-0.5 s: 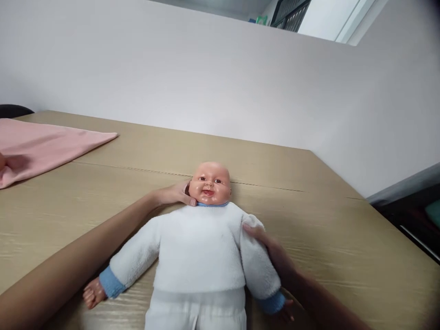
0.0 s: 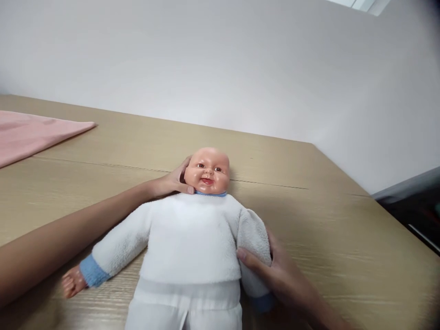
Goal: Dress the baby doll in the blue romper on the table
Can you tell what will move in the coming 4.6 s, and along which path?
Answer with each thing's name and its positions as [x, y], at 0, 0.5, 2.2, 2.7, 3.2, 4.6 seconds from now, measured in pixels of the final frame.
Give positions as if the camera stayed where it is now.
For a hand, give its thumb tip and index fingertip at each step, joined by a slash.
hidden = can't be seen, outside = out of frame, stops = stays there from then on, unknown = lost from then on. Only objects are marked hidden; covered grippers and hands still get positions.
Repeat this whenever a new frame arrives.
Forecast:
baby doll in white clothes: [192, 266] [193, 225] [196, 210] stops
left hand: [197, 193]/[206, 161] [200, 171]/[203, 148] [194, 148]/[190, 152] unknown
right hand: [239, 249]/[244, 212] [239, 242]/[246, 217] [248, 222]/[257, 202] outside outside unknown

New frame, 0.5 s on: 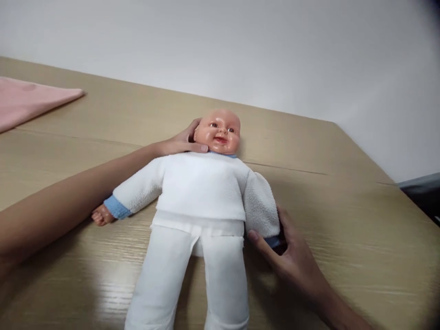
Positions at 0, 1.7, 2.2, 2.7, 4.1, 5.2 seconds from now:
baby doll in white clothes: [201, 209] [204, 194] stops
left hand: [208, 149]/[212, 122] [204, 117]/[198, 124] unknown
right hand: [251, 229]/[259, 203] [262, 209]/[273, 187] outside outside/[250, 329] unknown

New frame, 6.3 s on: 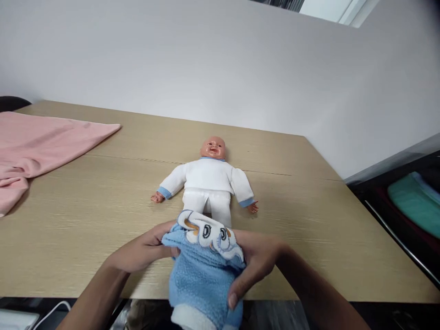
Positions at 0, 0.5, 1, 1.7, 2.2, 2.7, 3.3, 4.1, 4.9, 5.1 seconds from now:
blue fleece romper: [204, 272] [202, 271] [194, 296] [200, 280] [203, 268] [198, 253] [209, 262] [214, 266] [228, 270] [225, 269]
left hand: [183, 249]/[196, 239] [173, 277]/[193, 261] [177, 276]/[178, 260] [183, 259]/[181, 236] [179, 246]/[186, 245] [164, 232]/[166, 229] [214, 244]/[211, 236] [212, 259]/[217, 250] [219, 253]/[222, 248] [213, 258]/[216, 247]
right hand: outside/[195, 280] [204, 324]/[186, 265] [198, 278]/[199, 274] [201, 271]/[206, 232] [203, 254]/[197, 246] unknown

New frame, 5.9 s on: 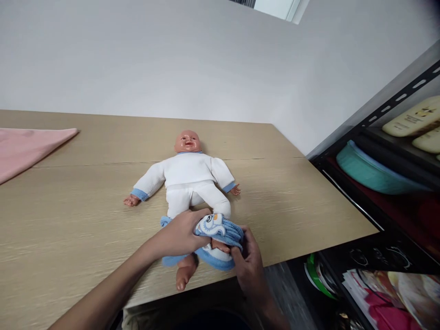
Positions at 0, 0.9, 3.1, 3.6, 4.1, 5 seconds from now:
baby doll in white clothes: [190, 182] [190, 182] [195, 183] [197, 177] [197, 184] [195, 185]
blue fleece romper: [213, 240] [206, 231] [195, 199] [199, 194] [198, 200] [197, 199]
left hand: [207, 237]/[208, 232] [215, 225]/[202, 214] [175, 185]/[177, 181] [171, 187]/[179, 185] [169, 190]/[170, 190] [169, 173]/[171, 176]
right hand: [230, 246]/[229, 236] [225, 242]/[220, 220] unknown

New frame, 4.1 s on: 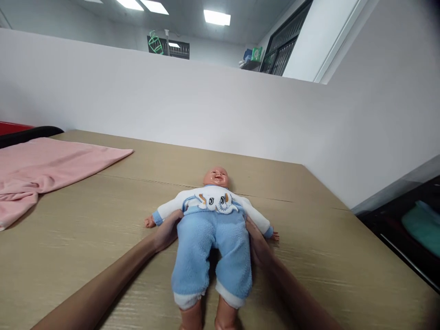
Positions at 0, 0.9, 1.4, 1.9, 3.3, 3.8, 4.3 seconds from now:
blue fleece romper: [213, 235] [212, 233] [210, 232] [209, 231] [210, 232] [210, 225] [212, 228]
left hand: [187, 216]/[188, 216] [191, 199]/[192, 202] [183, 196]/[183, 197] [183, 198]/[185, 201] [184, 186]/[182, 189] [196, 183]/[193, 185] [203, 182]/[202, 186]
right hand: [243, 217]/[234, 211] [234, 209]/[232, 209] [229, 188]/[227, 186] [175, 198]/[171, 198] [199, 191]/[202, 190] [208, 191]/[212, 187] [209, 193]/[215, 191]

